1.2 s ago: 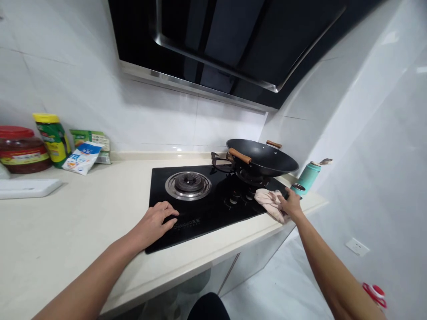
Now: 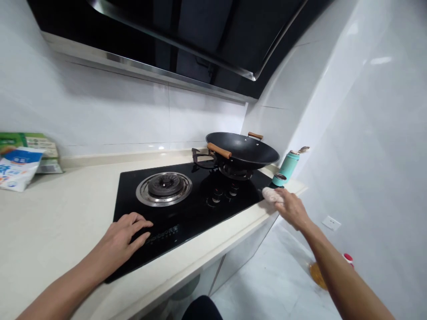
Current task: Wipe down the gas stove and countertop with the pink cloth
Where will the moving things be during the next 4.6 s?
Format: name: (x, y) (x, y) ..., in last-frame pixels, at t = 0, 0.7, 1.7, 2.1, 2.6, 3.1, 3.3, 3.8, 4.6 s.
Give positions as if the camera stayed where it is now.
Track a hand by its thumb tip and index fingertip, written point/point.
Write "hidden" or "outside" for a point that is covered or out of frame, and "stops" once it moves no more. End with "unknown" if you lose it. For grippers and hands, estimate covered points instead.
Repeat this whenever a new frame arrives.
pink cloth: (272, 196) (234, 219) (251, 219) (137, 281) outside (184, 222) (176, 226) outside (241, 226)
left hand: (149, 234)/(152, 227) (149, 234)/(155, 231) outside outside outside outside outside outside outside
right hand: (277, 202)/(273, 189) (229, 226)/(234, 216) (248, 222)/(251, 212) outside/(129, 287) outside (189, 206)/(191, 193) (167, 220)/(175, 204) outside (233, 226)/(234, 219)

